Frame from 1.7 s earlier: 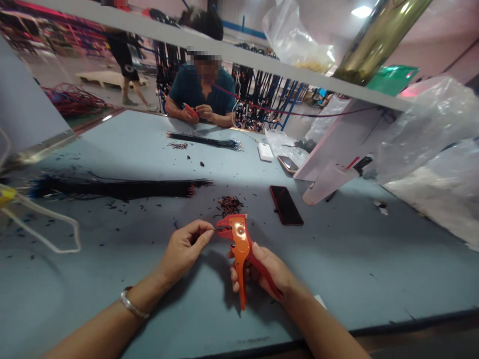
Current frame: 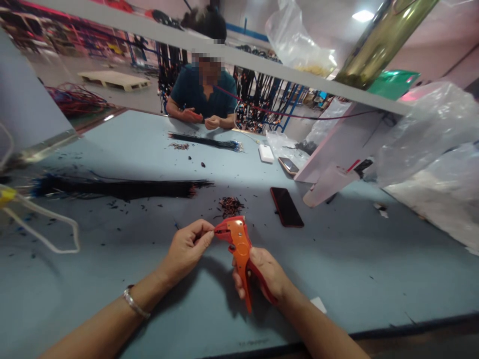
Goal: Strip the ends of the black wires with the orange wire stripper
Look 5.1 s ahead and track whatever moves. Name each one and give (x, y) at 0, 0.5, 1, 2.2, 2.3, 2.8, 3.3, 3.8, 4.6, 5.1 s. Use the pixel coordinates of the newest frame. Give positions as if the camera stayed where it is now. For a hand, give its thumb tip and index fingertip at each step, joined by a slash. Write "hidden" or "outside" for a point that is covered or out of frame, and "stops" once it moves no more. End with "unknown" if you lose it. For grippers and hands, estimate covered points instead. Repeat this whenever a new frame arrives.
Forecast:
orange wire stripper: (241, 248) (241, 250) (241, 250) (251, 235) (250, 234) (231, 249) (225, 250) (227, 248) (221, 235) (223, 229)
left hand: (224, 229)/(224, 236) (223, 229)/(223, 236) (222, 228)/(223, 235) (218, 224)/(217, 229) (219, 225)/(218, 230) (232, 234)/(230, 237) (236, 242)/(233, 241) (239, 245)/(240, 246) (235, 238)/(233, 239) (233, 229)/(228, 233)
right hand: (259, 245)/(244, 266) (258, 247)/(244, 267) (251, 255)/(245, 266) (260, 252)/(247, 243) (258, 254)/(246, 242) (248, 259)/(244, 236) (245, 255)/(243, 233) (246, 254)/(244, 237) (240, 248)/(241, 241) (238, 244)/(239, 235)

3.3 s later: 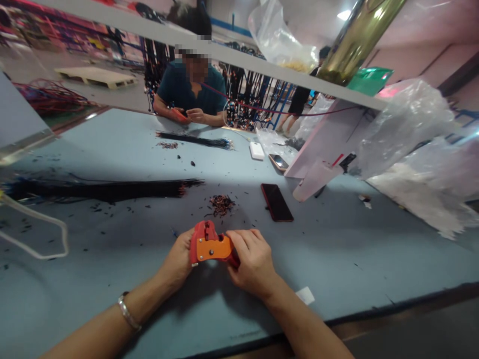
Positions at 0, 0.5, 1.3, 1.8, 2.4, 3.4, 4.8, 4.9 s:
orange wire stripper: (216, 249) (217, 247) (212, 235) (214, 229) (260, 214) (252, 224) stops
single black wire: hidden hidden hidden hidden (198, 218) (201, 227) (172, 234) (171, 231)
left hand: (227, 240)/(223, 240) (229, 243)/(230, 244) (225, 237)/(224, 237) (223, 228)/(219, 231) (207, 219)/(208, 220) (213, 228)/(216, 214) (223, 240)/(230, 213) (221, 237)/(226, 209)
right hand: (236, 253)/(233, 231) (237, 252)/(235, 235) (232, 246)/(232, 239) (229, 243)/(231, 234) (260, 223)/(258, 217) (247, 244)/(246, 225) stops

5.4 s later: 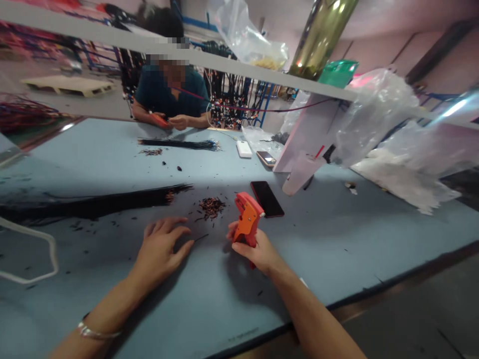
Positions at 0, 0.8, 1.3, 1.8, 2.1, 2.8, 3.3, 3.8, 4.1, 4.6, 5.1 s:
orange wire stripper: (248, 222) (248, 226) (249, 230) (247, 231) (239, 239) (229, 242) (221, 250) stops
single black wire: (195, 240) (197, 240) (194, 237) (188, 229) (186, 229) (189, 232) (192, 236) (193, 238) (189, 235) (192, 237) (194, 239)
left hand: (201, 237)/(200, 233) (203, 239)/(206, 239) (191, 239)/(199, 239) (197, 228)/(199, 234) (195, 230)/(198, 232) (195, 230)/(198, 233) (201, 232)/(204, 234) (203, 234)/(207, 235) (198, 232)/(201, 237) (202, 234)/(205, 237) (204, 236)/(207, 238)
right hand: (242, 244)/(239, 228) (241, 247)/(239, 230) (240, 249)/(238, 232) (241, 252)/(238, 231) (243, 257)/(230, 254) (248, 277)/(218, 253) (246, 285)/(215, 270) (244, 284)/(219, 261) (245, 283)/(220, 263) (246, 282)/(220, 264) (246, 285)/(220, 268)

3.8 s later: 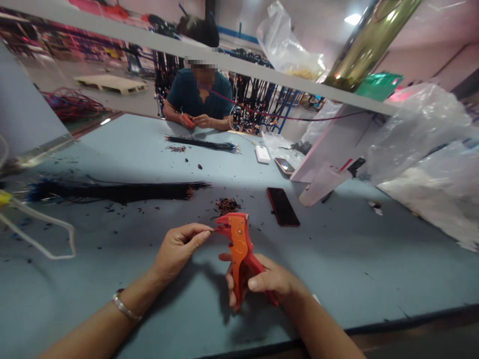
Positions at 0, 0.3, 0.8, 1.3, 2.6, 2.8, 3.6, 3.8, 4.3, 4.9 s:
right hand: (258, 284)/(233, 258) (258, 284)/(233, 261) (259, 284)/(233, 262) (259, 286)/(233, 265) (249, 281)/(239, 271) (247, 280)/(239, 271) (250, 283)/(240, 272) (250, 283)/(240, 271) (246, 282)/(242, 275) (241, 276)/(243, 275)

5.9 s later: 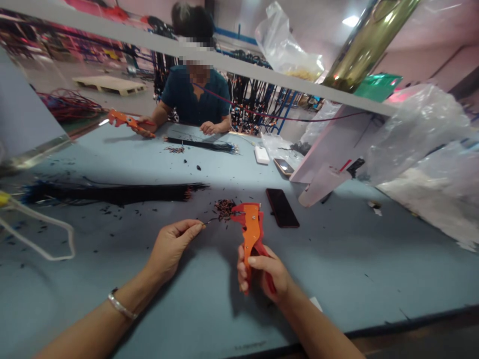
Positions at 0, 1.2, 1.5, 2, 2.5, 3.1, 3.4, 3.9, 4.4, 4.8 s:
orange wire stripper: (251, 234) (218, 261) (218, 257) (221, 252) (222, 236) (229, 227) (225, 236) (253, 225) (283, 217) (278, 220)
left hand: (214, 223)/(214, 225) (224, 241)/(224, 240) (228, 242)/(228, 242) (232, 246)/(233, 245) (232, 237)/(232, 238) (223, 226)/(226, 228) (214, 221)/(216, 222) (216, 221)/(217, 223) (217, 222)/(217, 226) (215, 223)/(215, 228)
right hand: (256, 258)/(249, 255) (241, 261)/(240, 238) (242, 259)/(240, 237) (244, 259)/(241, 237) (244, 248)/(241, 237) (246, 241)/(247, 229) (247, 249)/(246, 230) (267, 233)/(252, 231) (286, 240)/(269, 220) (271, 245)/(265, 222)

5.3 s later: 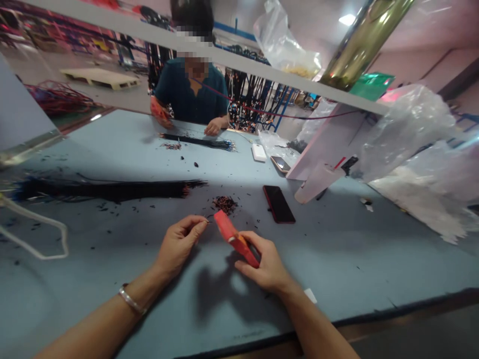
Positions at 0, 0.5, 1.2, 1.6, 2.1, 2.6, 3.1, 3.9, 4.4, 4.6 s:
single black wire: (207, 220) (203, 225) stops
left hand: (216, 220)/(217, 223) (211, 222)/(213, 227) (214, 223)/(215, 229) (215, 226)/(215, 235) (215, 227)/(216, 235) stops
right hand: (247, 263)/(243, 240) (252, 267)/(237, 257) (250, 271)/(234, 261) (250, 273)/(235, 263) (245, 270)/(240, 271) (246, 271)/(241, 271) (243, 272)/(241, 272) (236, 272)/(241, 274) (238, 267)/(241, 268) (239, 267)/(242, 269)

